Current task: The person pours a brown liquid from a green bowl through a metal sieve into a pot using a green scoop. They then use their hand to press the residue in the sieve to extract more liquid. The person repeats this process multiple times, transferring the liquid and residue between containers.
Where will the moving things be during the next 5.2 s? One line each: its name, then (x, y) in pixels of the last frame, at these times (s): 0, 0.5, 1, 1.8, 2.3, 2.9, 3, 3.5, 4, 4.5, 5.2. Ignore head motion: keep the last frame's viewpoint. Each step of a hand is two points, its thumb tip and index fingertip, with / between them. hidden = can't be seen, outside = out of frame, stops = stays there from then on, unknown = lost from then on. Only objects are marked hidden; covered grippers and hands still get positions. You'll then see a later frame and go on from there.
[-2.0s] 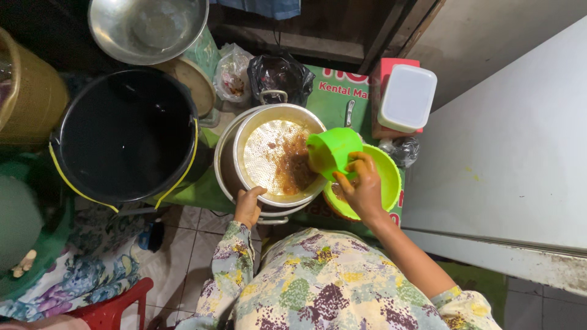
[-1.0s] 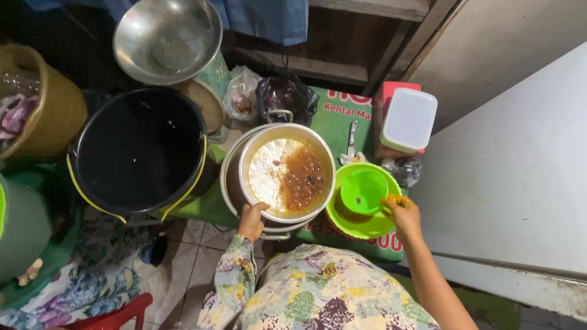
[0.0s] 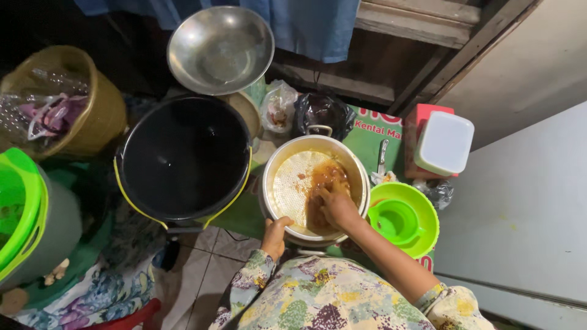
round metal sieve: (316, 189) (324, 193) (327, 195) (326, 195) (327, 195) (328, 194) (329, 195) (326, 194) stops
brown pulp residue: (325, 188) (322, 194) (326, 205) (329, 203) (332, 197) (338, 188) (339, 188) (302, 181) stops
left hand: (289, 219)/(284, 216) (297, 223)/(296, 217) (298, 223)/(300, 219) (296, 222)/(300, 219) (297, 222)/(301, 219) (298, 222)/(302, 217) (298, 222)/(301, 218) stops
right hand: (321, 209)/(316, 191) (315, 176)/(320, 166) (322, 208)/(318, 193) (337, 185)/(325, 189) (331, 176)/(329, 197) (334, 175)/(332, 197) (334, 176)/(333, 197) (323, 183)/(318, 171) (328, 207)/(320, 199) (312, 235)/(311, 221) (332, 234)/(331, 229)

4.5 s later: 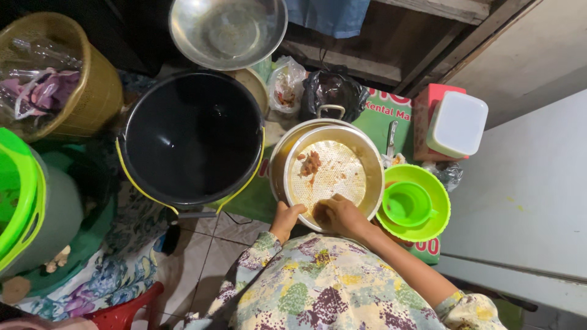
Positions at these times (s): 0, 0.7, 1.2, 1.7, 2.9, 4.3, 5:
green plastic scoop cup: (406, 204) (406, 204) (406, 204) (406, 204) (411, 203) (413, 201) (429, 187)
round metal sieve: (334, 180) (333, 180) (331, 177) (333, 179) (331, 180) (316, 169) (318, 172)
left hand: (303, 207)/(306, 203) (303, 209)/(305, 204) (302, 208)/(303, 206) (304, 209)/(306, 206) (303, 209)/(305, 204) (291, 200)/(293, 194) (292, 202)/(293, 196)
right hand: (322, 219)/(321, 205) (342, 217)/(341, 212) (344, 212)/(343, 212) (344, 192)/(340, 190) (414, 197)/(427, 190) (395, 220)/(407, 221) (419, 203)/(425, 208)

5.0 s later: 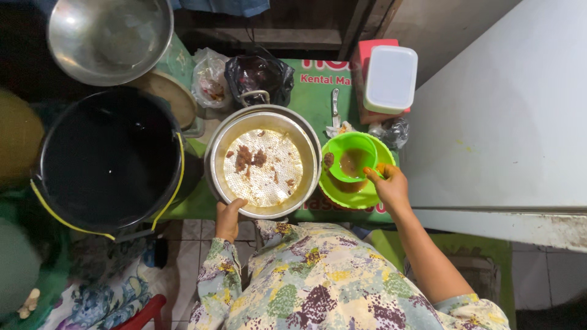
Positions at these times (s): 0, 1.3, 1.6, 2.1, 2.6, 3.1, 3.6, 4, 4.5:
green plastic scoop cup: (351, 158) (269, 141) (257, 133) stops
lime green plastic bowl: (357, 171) (357, 171) (357, 171) (356, 171) (361, 168) (368, 173) (377, 161) (369, 160) (362, 160)
right hand: (365, 171)/(373, 174) (301, 148)/(302, 140) (362, 156)/(373, 143) (384, 180)/(387, 174) (398, 170)/(402, 157) (404, 178)/(405, 170) (417, 167)/(420, 154) (406, 168)/(405, 159) (411, 159)/(413, 142)

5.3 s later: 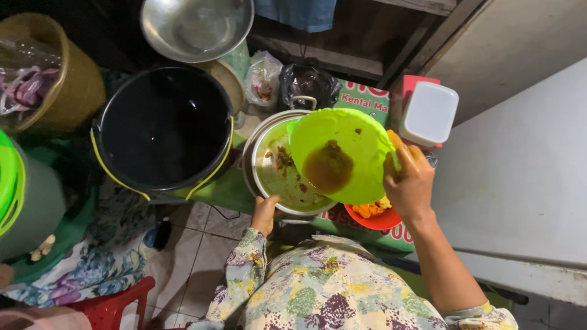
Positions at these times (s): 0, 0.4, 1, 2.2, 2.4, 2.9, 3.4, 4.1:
lime green plastic bowl: (343, 156) (312, 158) (300, 171) (392, 192) (384, 189) stops
brown pulp residue: (283, 160) (283, 160) (283, 160) (283, 160) (283, 160) (283, 160) (283, 160) (286, 175)
left hand: (278, 196)/(281, 194) (277, 195)/(279, 186) (274, 192)/(273, 181) (277, 197)/(277, 197) (276, 198)/(277, 197) (275, 198)/(277, 196) (278, 198)/(279, 195) (276, 196)/(274, 193)
right hand: (389, 159)/(391, 134) (360, 172)/(354, 148) (350, 189)/(336, 177) (422, 202)/(425, 198) (418, 202)/(435, 193) (357, 207)/(355, 203) (347, 178)/(342, 173) (294, 180)/(293, 159)

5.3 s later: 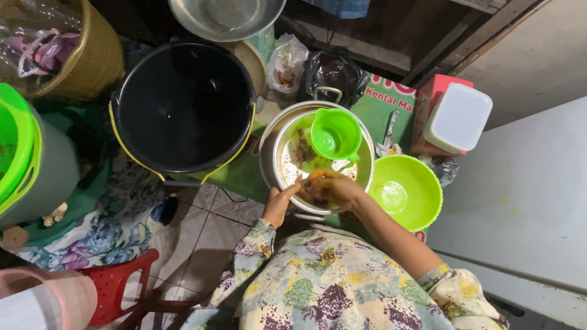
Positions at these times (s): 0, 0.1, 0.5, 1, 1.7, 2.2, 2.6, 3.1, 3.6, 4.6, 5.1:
brown pulp residue: (315, 187) (318, 186) (323, 179) (322, 173) (306, 179) (329, 197) (316, 204) (323, 175) (320, 176) (309, 186) (323, 195)
right hand: (315, 184)/(311, 179) (327, 171)/(320, 171) (323, 170)/(321, 174) (319, 165)/(326, 178) (298, 192)/(296, 174) (325, 202)/(325, 194) (312, 208)/(313, 203) (316, 170)/(315, 180) (315, 177)/(322, 184) (305, 197)/(304, 174) (317, 205)/(319, 196)

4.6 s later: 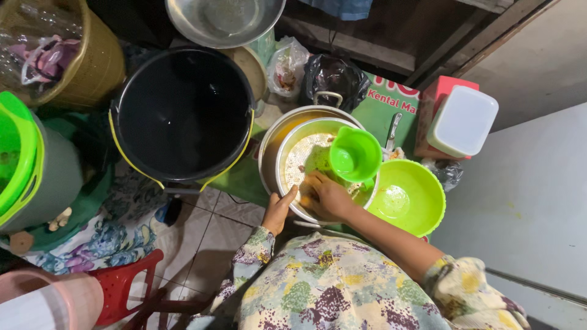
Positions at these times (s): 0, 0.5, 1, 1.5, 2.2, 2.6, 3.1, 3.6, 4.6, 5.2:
green plastic scoop cup: (355, 155) (355, 155) (355, 155) (355, 155) (355, 155) (355, 155) (355, 155) (378, 158) (315, 168) (309, 149)
round metal sieve: (327, 171) (326, 169) (323, 166) (323, 167) (322, 166) (325, 168) (323, 165) (325, 168) (318, 164) (321, 154)
brown pulp residue: (310, 191) (324, 199) (363, 198) (402, 212) (396, 210) stops
left hand: (294, 188)/(297, 188) (293, 188)/(296, 187) (293, 188)/(297, 188) (294, 189)/(298, 189) (291, 186)/(296, 185) (292, 187)/(296, 188) (291, 187)/(295, 186) (294, 189)/(297, 188) (288, 192)/(292, 187) (295, 177)/(280, 171)
right hand: (305, 202)/(305, 178) (318, 209)/(320, 201) (359, 191)/(353, 186) (404, 201)/(406, 196) (311, 186)/(297, 166) (323, 200)/(319, 196) (396, 197)/(395, 191) (362, 188)/(377, 172) (329, 196)/(334, 183) (347, 177)/(348, 172)

